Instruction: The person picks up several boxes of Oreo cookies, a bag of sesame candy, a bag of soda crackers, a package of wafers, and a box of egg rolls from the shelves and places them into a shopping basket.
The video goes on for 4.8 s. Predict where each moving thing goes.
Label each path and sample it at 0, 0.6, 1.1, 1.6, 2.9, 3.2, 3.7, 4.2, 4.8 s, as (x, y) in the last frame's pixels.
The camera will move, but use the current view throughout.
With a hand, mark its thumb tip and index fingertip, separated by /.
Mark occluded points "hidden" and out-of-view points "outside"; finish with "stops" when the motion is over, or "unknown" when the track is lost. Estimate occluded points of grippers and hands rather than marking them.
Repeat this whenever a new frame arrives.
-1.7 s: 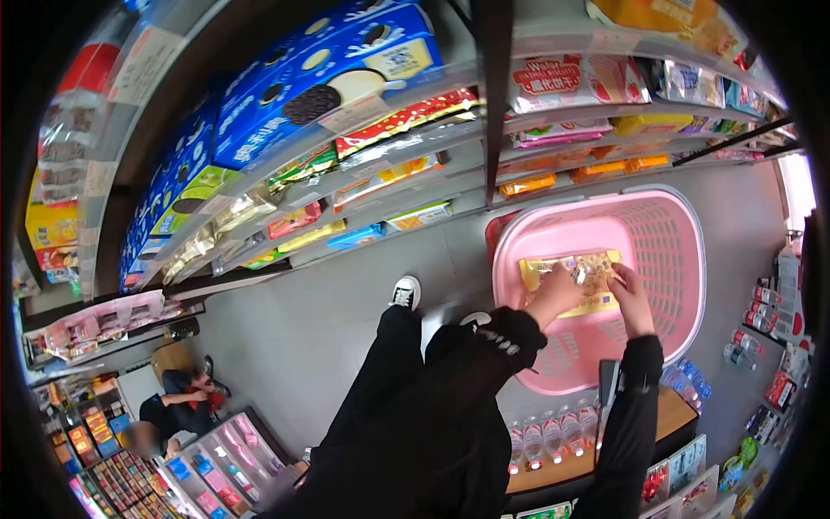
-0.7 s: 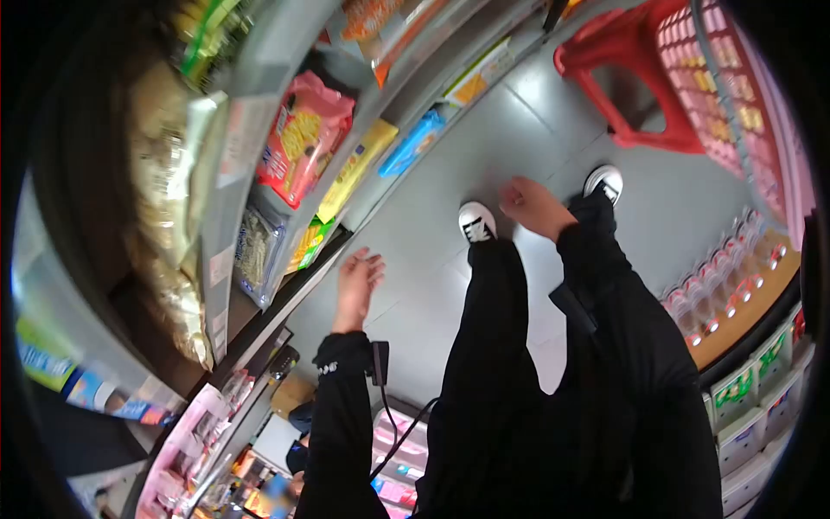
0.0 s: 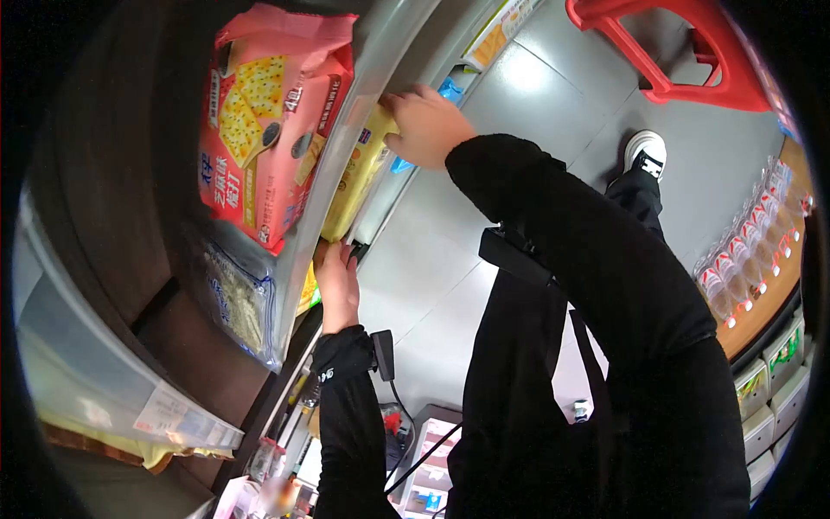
yellow pastry package: (357, 171) (357, 171) (362, 164) (497, 157) hidden hidden hidden hidden hidden
left hand: (338, 243)/(332, 235) (310, 215)/(318, 206) (318, 213)/(310, 201) (438, 265)/(436, 241) unknown
right hand: (395, 136)/(391, 103) (373, 118)/(398, 95) (384, 107)/(397, 100) (587, 152)/(590, 114) unknown

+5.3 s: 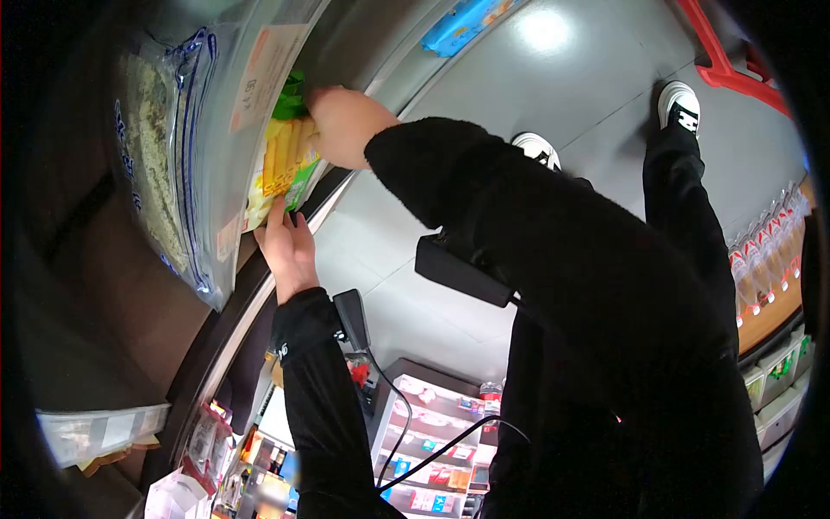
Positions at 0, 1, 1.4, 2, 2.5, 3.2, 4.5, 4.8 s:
green and yellow egg roll pack: (283, 156) (635, 161) hidden hidden hidden hidden hidden hidden
left hand: (280, 201)/(260, 201) (588, 254)/(562, 218) unknown
right hand: (313, 142)/(315, 115) (745, 170)/(753, 149) unknown

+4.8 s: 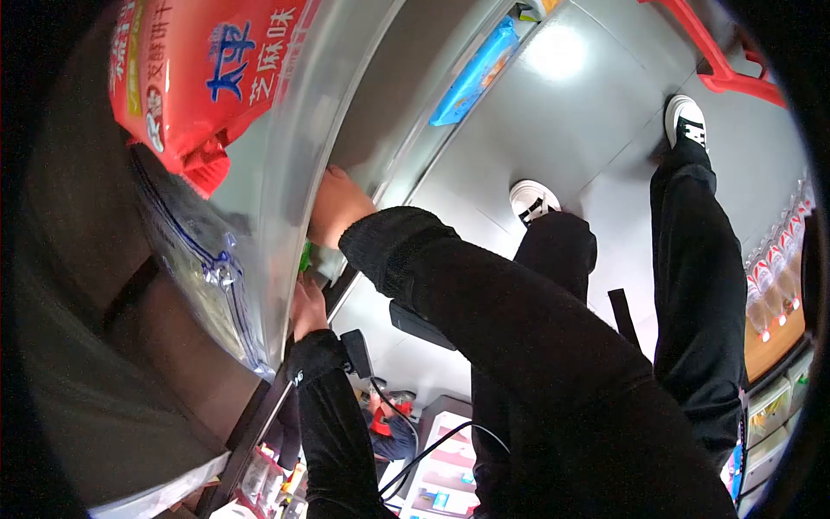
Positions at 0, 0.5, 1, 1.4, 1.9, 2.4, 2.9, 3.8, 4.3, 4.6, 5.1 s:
green and yellow egg roll pack: (306, 256) (378, 214) hidden hidden hidden hidden hidden hidden hidden hidden hidden
left hand: (309, 273)/(285, 259) (356, 306)/(357, 300) (761, 396)/(757, 347) unknown
right hand: (306, 204)/(302, 188) (445, 222)/(454, 184) unknown

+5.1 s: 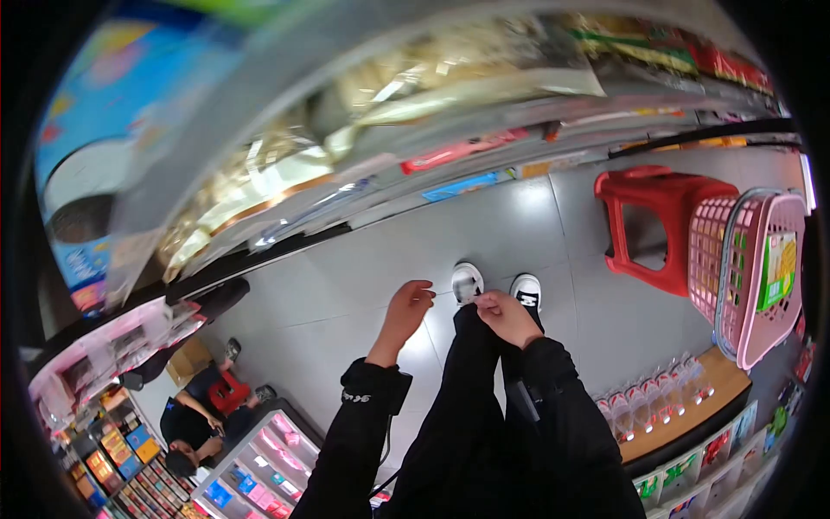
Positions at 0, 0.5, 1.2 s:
left hand: (426, 295)/(430, 284) (440, 258)/(442, 256) (439, 196)/(430, 190)
right hand: (480, 309)/(478, 303) (524, 270)/(524, 267) (486, 191)/(497, 173)

